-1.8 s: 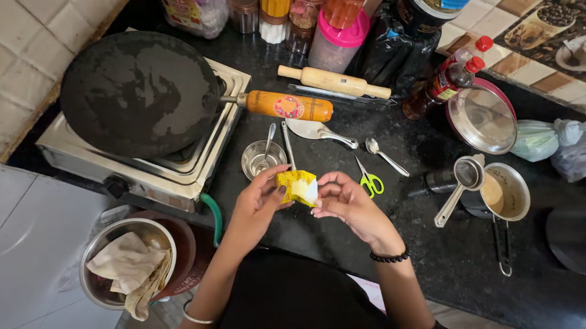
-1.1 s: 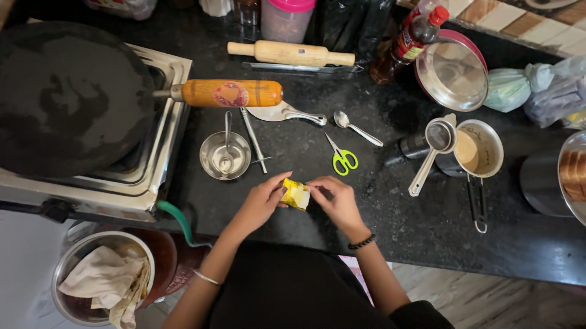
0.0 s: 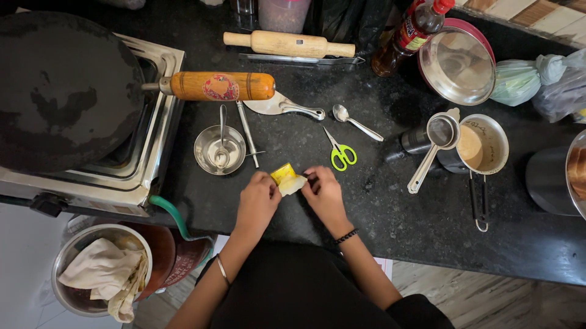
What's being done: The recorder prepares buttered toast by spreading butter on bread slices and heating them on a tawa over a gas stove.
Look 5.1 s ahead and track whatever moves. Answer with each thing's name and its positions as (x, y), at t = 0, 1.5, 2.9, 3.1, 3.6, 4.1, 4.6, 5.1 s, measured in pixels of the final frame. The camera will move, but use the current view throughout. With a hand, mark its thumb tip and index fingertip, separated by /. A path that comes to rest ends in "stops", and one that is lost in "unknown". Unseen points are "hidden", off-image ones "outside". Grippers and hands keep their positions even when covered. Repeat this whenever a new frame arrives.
larger steel spoon: (356, 122) (352, 120) (305, 188) (306, 188) (313, 185) (318, 170) (320, 169) (375, 177)
left hand: (277, 190)/(273, 189) (283, 196)/(271, 162) (280, 192)/(272, 166) (279, 193)/(273, 166) (278, 197)/(272, 164) (297, 189)/(290, 174) (322, 184)/(328, 178) (373, 189)/(378, 191)
right hand: (303, 183)/(308, 173) (359, 129)/(363, 127) (312, 190)/(312, 192) (312, 189)/(311, 193) (326, 192)/(319, 190) (336, 179)/(330, 169) (335, 188)/(337, 174) (442, 198)/(443, 183)

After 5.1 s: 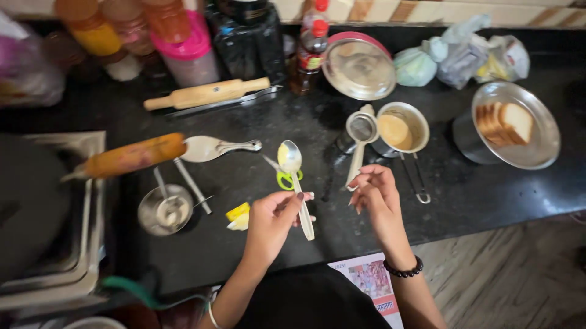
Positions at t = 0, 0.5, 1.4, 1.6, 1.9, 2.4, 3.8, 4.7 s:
larger steel spoon: (297, 186) (368, 143) (385, 127) (380, 129) (368, 136) (350, 153) (147, 227) (106, 212)
white bread slice: (516, 122) (516, 122) (494, 99) (498, 98) (520, 87) (523, 98) (182, 206) (146, 199)
white bread slice: (502, 123) (502, 123) (483, 96) (485, 96) (503, 82) (507, 93) (125, 240) (74, 226)
left hand: (299, 196)/(308, 196) (373, 153)/(376, 155) (389, 139)/(391, 139) (384, 140)/(386, 140) (373, 146)/(375, 145) (357, 164)/(359, 161) (155, 244)/(173, 235) (114, 231)/(134, 220)
right hand: (365, 184)/(363, 171) (495, 127)/(498, 125) (491, 101)/(496, 111) (505, 95)/(501, 96) (530, 85)/(520, 80) (539, 93)/(524, 86) (188, 185)/(178, 178) (157, 178)/(150, 159)

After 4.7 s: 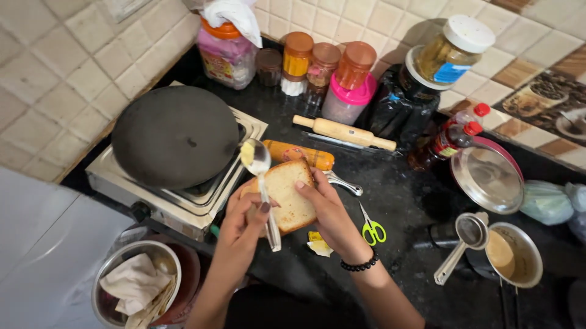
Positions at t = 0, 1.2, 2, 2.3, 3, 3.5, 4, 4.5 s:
larger steel spoon: (263, 190) (222, 184) (174, 134) (170, 134) (178, 135) (179, 131) (182, 129) (189, 128)
white bread slice: (289, 196) (174, 218) (50, 230) (55, 228) (83, 217) (46, 172) (96, 141) (105, 150)
white bread slice: (250, 190) (137, 229) (29, 260) (27, 259) (55, 243) (22, 177) (75, 143) (85, 149)
left hand: (263, 206)/(273, 205) (221, 214)/(228, 204) (105, 240)/(75, 220) (105, 239)/(90, 220) (107, 229)/(120, 214) (111, 165)/(109, 159) (139, 132)/(130, 138) (139, 141)/(129, 147)
right hand: (300, 184)/(296, 167) (248, 207)/(244, 216) (196, 141)/(191, 135) (192, 143)/(187, 137) (197, 143)/(191, 136) (197, 140)/(196, 134) (196, 139)/(196, 134) (204, 137)/(204, 132)

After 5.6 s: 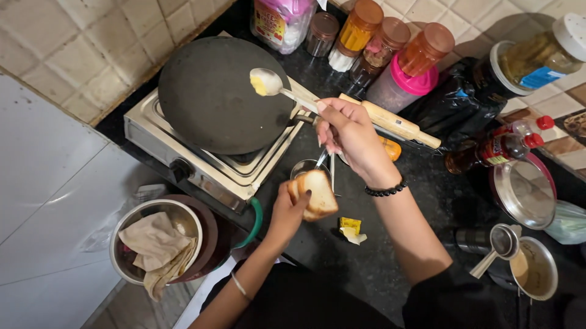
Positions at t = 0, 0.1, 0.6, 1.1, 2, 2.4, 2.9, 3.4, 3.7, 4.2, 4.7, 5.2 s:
larger steel spoon: (290, 95) (289, 95) (289, 95) (286, 89) (290, 89) (270, 106) (267, 98) (260, 86) (272, 89) (253, 104) (243, 101) (238, 103)
smaller steel spoon: (321, 160) (321, 160) (321, 160) (297, 154) (238, 141) (201, 73) (205, 74) (198, 81) (191, 76) (172, 72) (174, 76) (162, 70)
white bread slice: (299, 195) (297, 191) (286, 186) stops
left hand: (308, 192)/(298, 182) (306, 188)/(291, 176) (315, 170)/(313, 157) (334, 146)/(329, 144) (219, 142)/(212, 140) (161, 73)/(170, 70) (166, 70)/(169, 73) (165, 69)/(172, 71) (163, 67)/(171, 68) (148, 64)/(156, 62) (151, 69)/(159, 65) (137, 62)/(143, 57)
right hand: (323, 104)/(314, 112) (323, 104)/(313, 113) (319, 104)/(313, 113) (317, 98)/(307, 109) (318, 99)/(308, 105) (291, 112)/(284, 116) (287, 104)/(279, 111) (279, 94)/(278, 92) (287, 94)/(287, 94) (272, 104)/(268, 113) (265, 101)/(253, 109) (260, 102)/(251, 108)

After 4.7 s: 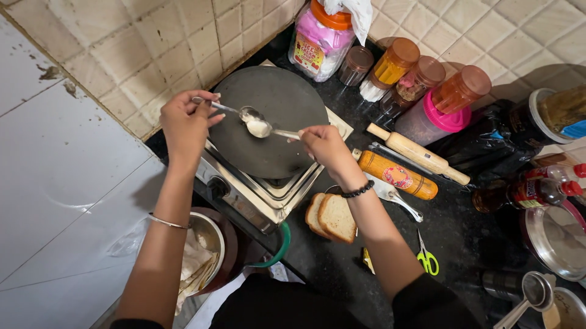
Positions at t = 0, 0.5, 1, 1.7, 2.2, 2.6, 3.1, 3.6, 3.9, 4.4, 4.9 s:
larger steel spoon: (282, 133) (276, 135) (285, 119) (308, 145) (321, 154) (327, 159) (329, 171) (330, 176) (344, 189) (373, 208) (371, 209)
smaller steel spoon: (225, 108) (216, 103) (221, 100) (220, 106) (250, 107) (275, 111) (273, 113) (262, 128) (230, 120) (246, 128) (244, 133)
left hand: (207, 101)/(214, 98) (197, 95)/(203, 91) (203, 93)/(209, 87) (204, 95)/(212, 93) (241, 101)/(248, 97) (264, 93)/(273, 92) (260, 97)/(267, 97) (245, 113)/(253, 112) (208, 106)/(217, 103) (228, 120)/(235, 115) (225, 125)/(234, 119)
right hand: (303, 136)/(291, 142) (298, 136)/(288, 141) (302, 120)/(299, 124) (326, 145)/(319, 156) (337, 155)/(329, 163) (340, 162)/(335, 170) (339, 173)/(332, 181) (344, 182)/(335, 188) (361, 201)/(349, 203) (388, 215)/(382, 211) (328, 253)/(344, 209)

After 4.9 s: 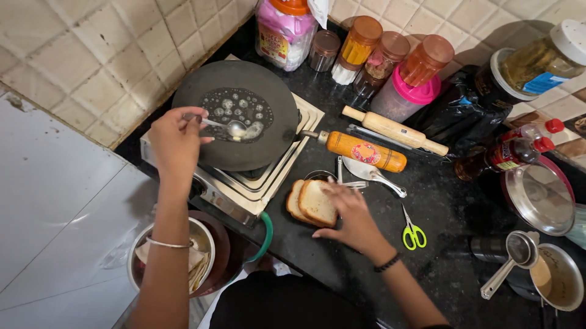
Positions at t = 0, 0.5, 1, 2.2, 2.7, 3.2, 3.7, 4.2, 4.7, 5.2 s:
smaller steel spoon: (215, 123) (187, 122) (171, 121) (229, 117) (244, 121) (277, 112) (256, 102) (261, 93) (279, 74) (300, 97)
white bread slice: (318, 202) (325, 185) (229, 84) (222, 106) (222, 106) (226, 104) (224, 107) (224, 107) (230, 103) (223, 103)
left hand: (194, 118)/(202, 111) (159, 120)/(167, 112) (145, 123)/(149, 114) (215, 98)/(217, 84) (204, 94)/(222, 80) (192, 129)/(222, 117) (173, 114)/(202, 91) (175, 123)/(201, 100) (243, 129)/(228, 85) (252, 129)/(241, 85)
right hand: (317, 233)/(327, 188) (337, 201)/(337, 187) (237, 95)/(233, 84) (231, 119)/(227, 107) (242, 117)/(248, 112) (286, 107)/(287, 102) (272, 94)/(266, 94) (271, 84)/(269, 86) (296, 67)/(290, 66) (314, 89)/(310, 87)

